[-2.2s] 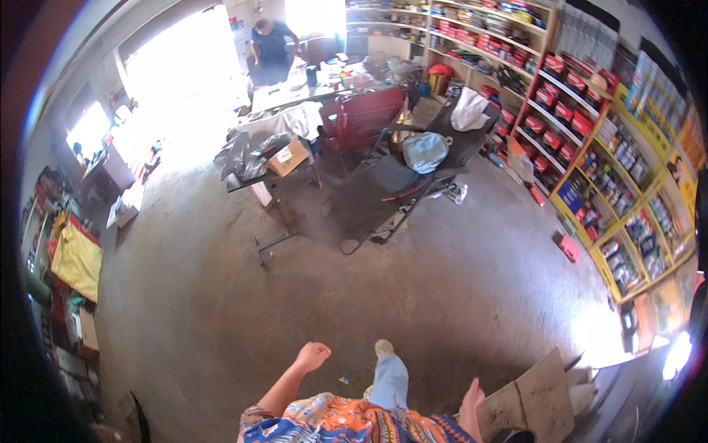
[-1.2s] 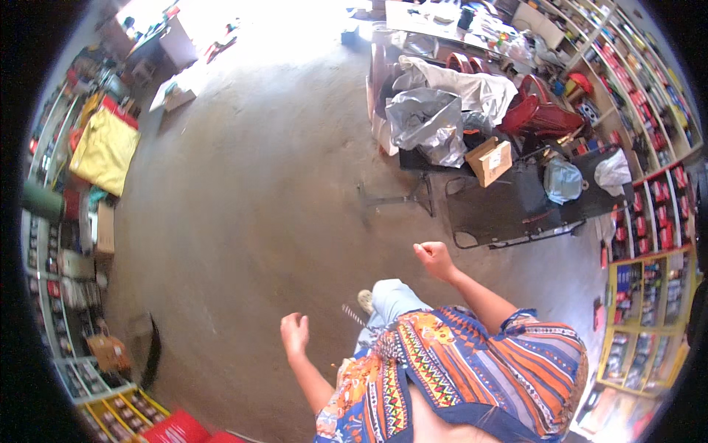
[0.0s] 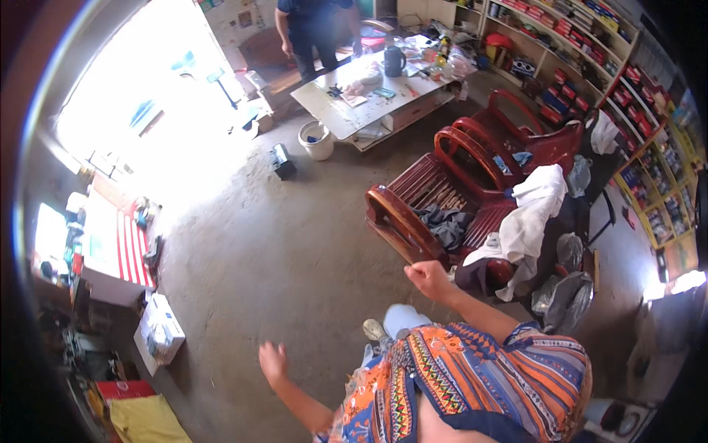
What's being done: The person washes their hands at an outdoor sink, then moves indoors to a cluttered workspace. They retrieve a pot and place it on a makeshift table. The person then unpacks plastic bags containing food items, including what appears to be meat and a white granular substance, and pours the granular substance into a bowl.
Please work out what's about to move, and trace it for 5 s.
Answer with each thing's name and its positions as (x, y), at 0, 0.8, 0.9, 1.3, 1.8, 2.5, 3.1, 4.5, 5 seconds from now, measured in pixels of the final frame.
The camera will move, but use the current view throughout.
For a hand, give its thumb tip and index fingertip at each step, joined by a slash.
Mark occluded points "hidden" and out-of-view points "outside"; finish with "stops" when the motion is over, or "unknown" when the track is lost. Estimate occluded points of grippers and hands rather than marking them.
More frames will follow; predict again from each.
plastic bag of tomatoes: hidden (383, 58) (383, 58) (383, 58) (383, 58) (383, 58) (339, 174) (336, 183) (367, 173)
plastic bag of eggs: (354, 90) (354, 90) (354, 90) (354, 90) (354, 90) (354, 90) (354, 90) (361, 118) (350, 86)
clear carrier bag with red print: hidden (372, 60) (372, 60) (372, 60) (372, 60) (385, 83) (373, 63) (370, 57) (386, 80)
knotted bag of white food: hidden hidden hidden (369, 54) (369, 54) (369, 54) (369, 54) (372, 71) (393, 101)
left hand: (285, 346)/(276, 345) (292, 276)/(286, 271) (295, 273)/(289, 269) (332, 187)/(331, 178) (358, 215)/(354, 215) (375, 217)/(347, 219) (364, 189)/(338, 189) (358, 179)/(358, 184) (356, 180)/(362, 184)
right hand: (408, 267)/(419, 277) (402, 175)/(412, 191) (405, 171)/(415, 188) (428, 162)/(436, 177) (399, 155)/(408, 145) (414, 142)/(414, 124) (424, 118)/(427, 122) (420, 113)/(422, 123) (423, 101)/(428, 109)

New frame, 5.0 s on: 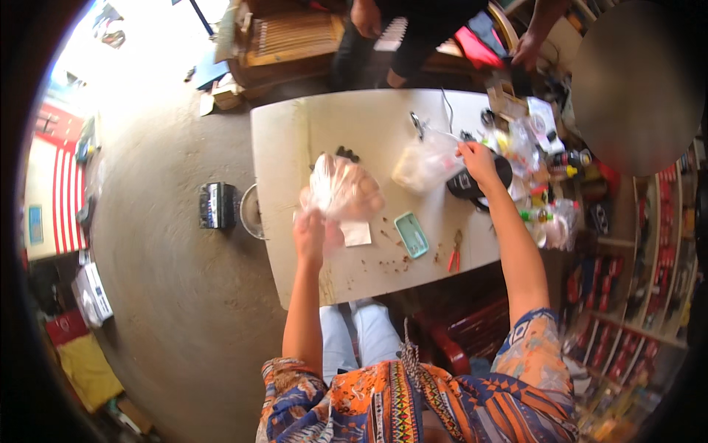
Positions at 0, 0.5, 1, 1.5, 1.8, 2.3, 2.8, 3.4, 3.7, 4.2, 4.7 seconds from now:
plastic bag of tomatoes: (326, 233) (326, 385) (352, 394) (381, 335) (377, 308) (362, 372) (381, 387) (435, 398) (457, 387) (505, 373) (513, 408)
plastic bag of eggs: (346, 189) (270, 368) (291, 426) (341, 395) (355, 380) (365, 437) outside (451, 440) (471, 428) (510, 412) (507, 439)
clear carrier bag with red print: (427, 162) (487, 215) (338, 299) (196, 292) (193, 324) (227, 401) outside outside outside outside outside
knotted bag of white food: (416, 168) (473, 207) (334, 240) (209, 267) (206, 313) (245, 404) outside outside outside outside outside
left hand: (315, 212)/(319, 220) (299, 330)/(307, 334) (313, 370)/(323, 366) (371, 352)/(372, 342) (386, 342)/(381, 332) (389, 383)/(383, 377) (411, 393)/(404, 389) (461, 400)/(454, 400) (485, 391)/(480, 392) (525, 383)/(523, 384) (515, 420)/(515, 418)
right hand: (459, 146)/(457, 157) (548, 168)/(543, 169) (362, 131)/(363, 139) (182, 242)/(188, 237) (155, 294)/(162, 292) (191, 415)/(195, 412) outside outside outside outside outside

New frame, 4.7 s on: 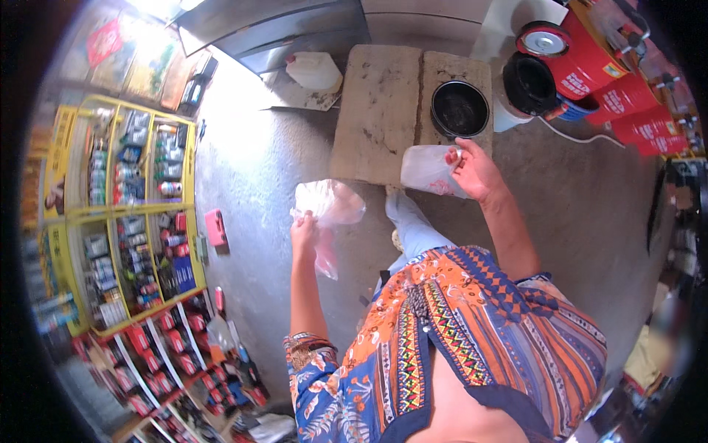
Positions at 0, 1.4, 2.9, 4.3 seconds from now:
plastic bag of tomatoes: (325, 255) (440, 84) (447, 89) (447, 89)
plastic bag of eggs: (331, 203) (474, 61) (470, 69) (470, 69)
clear carrier bag with red print: (434, 171) (474, 182) (473, 182) (475, 188)
knotted bag of white food: (419, 168) (465, 176) (465, 175) (469, 183)
left hand: (310, 213)/(313, 219) (472, 41)/(469, 51) (458, 53)/(457, 46) (334, 25)/(337, 27)
right hand: (459, 142)/(454, 149) (495, 164)/(491, 165) (484, 153)/(486, 156) (260, 2)/(258, 3)

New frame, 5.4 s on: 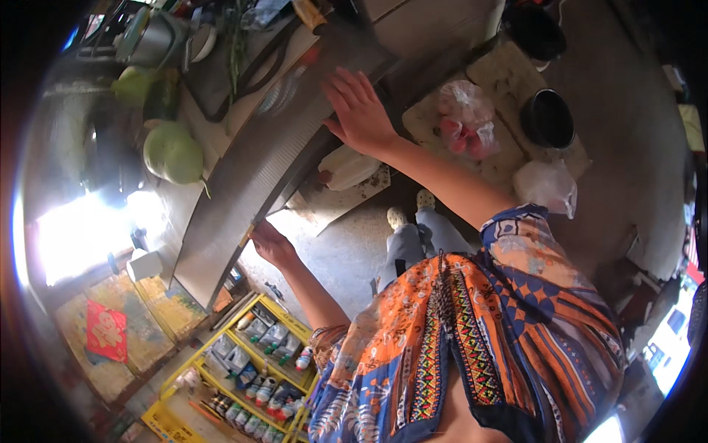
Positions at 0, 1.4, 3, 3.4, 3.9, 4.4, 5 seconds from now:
stainless steel bowl: hidden hidden (493, 174) (499, 185) (498, 182) (461, 190) (498, 194)
blue patterned bowl: hidden (344, 53) (344, 53) (344, 53) (344, 53) (344, 53) (302, 17)
gray cabinet door: (265, 166) (249, 58) stops
left hand: (249, 235)/(246, 219) (238, 166)/(247, 151) (455, 178)/(453, 175) (469, 178)/(470, 169) (466, 177)/(470, 156) (441, 189)/(436, 179) (284, 31)/(286, 34)
right hand: (328, 121)/(327, 88) (428, 112)/(424, 115) (511, 176)/(497, 173) (510, 192)/(497, 193) (493, 191)/(494, 186) (471, 206)/(472, 193) (496, 219)/(503, 210)

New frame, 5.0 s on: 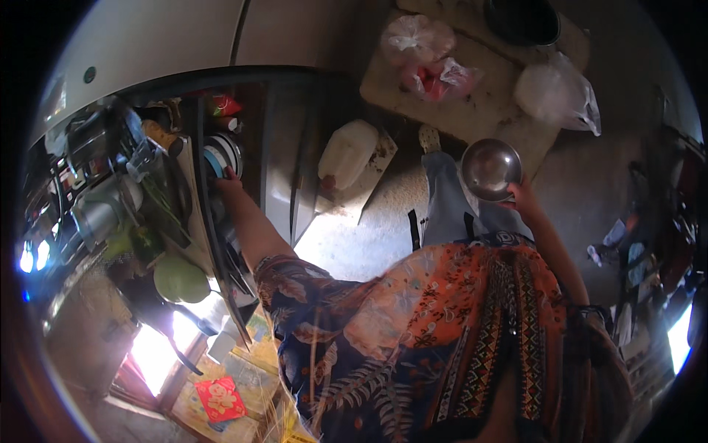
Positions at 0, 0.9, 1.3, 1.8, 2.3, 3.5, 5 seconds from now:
stainless steel bowl: (491, 169) (482, 169) (484, 170) (476, 57) outside outside outside
blue patterned bowl: (212, 161) (223, 171) (228, 155) (218, 158) (218, 159) (495, 102) outside
small white bowl: (222, 156) (222, 156) (222, 156) (222, 156) (228, 153) (496, 95) (522, 80)
left hand: (215, 174)/(219, 173) (221, 183)/(222, 188) (233, 172)/(225, 180) (228, 170)/(222, 177) (218, 181)/(224, 177) (479, 111)/(472, 97) outside
right hand: (508, 188)/(510, 169) (500, 182)/(505, 163) (501, 182)/(506, 166) (490, 76)/(484, 72) (451, 8)/(450, 9) (514, 104)/(497, 105) (529, 115)/(531, 114)

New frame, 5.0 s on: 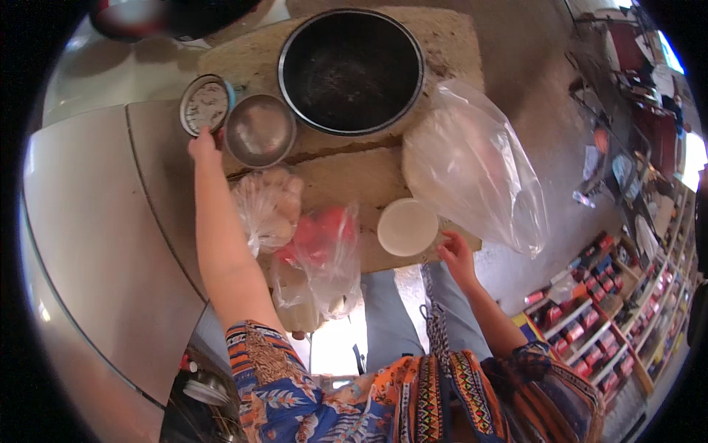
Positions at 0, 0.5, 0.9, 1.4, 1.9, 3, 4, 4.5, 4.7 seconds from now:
clear carrier bag with red print: (472, 168) (472, 168) (472, 168) (472, 168) (472, 168) (442, 162) (540, 224) (516, 230) (532, 226)
knotted bag of white food: (448, 155) (448, 155) (448, 155) (448, 155) (448, 155) (398, 173) (504, 230) (424, 158) (429, 163)
blue patterned bowl: (207, 105) (201, 124) stops
left hand: (204, 124)/(205, 128) (352, 200)/(353, 191) (540, 334)/(536, 329) (546, 336)/(545, 332) (478, 295)/(471, 289) (426, 178)/(421, 176) (538, 268)/(541, 263) (434, 178)/(427, 169) (456, 206)/(439, 184)
right hand: (439, 246)/(441, 236) (455, 227)/(455, 222) (492, 234)/(490, 227) (515, 215)/(509, 215) (478, 234)/(473, 226) (471, 164)/(465, 160) (537, 235)/(536, 240) (556, 217)/(551, 218) (565, 224)/(562, 225)

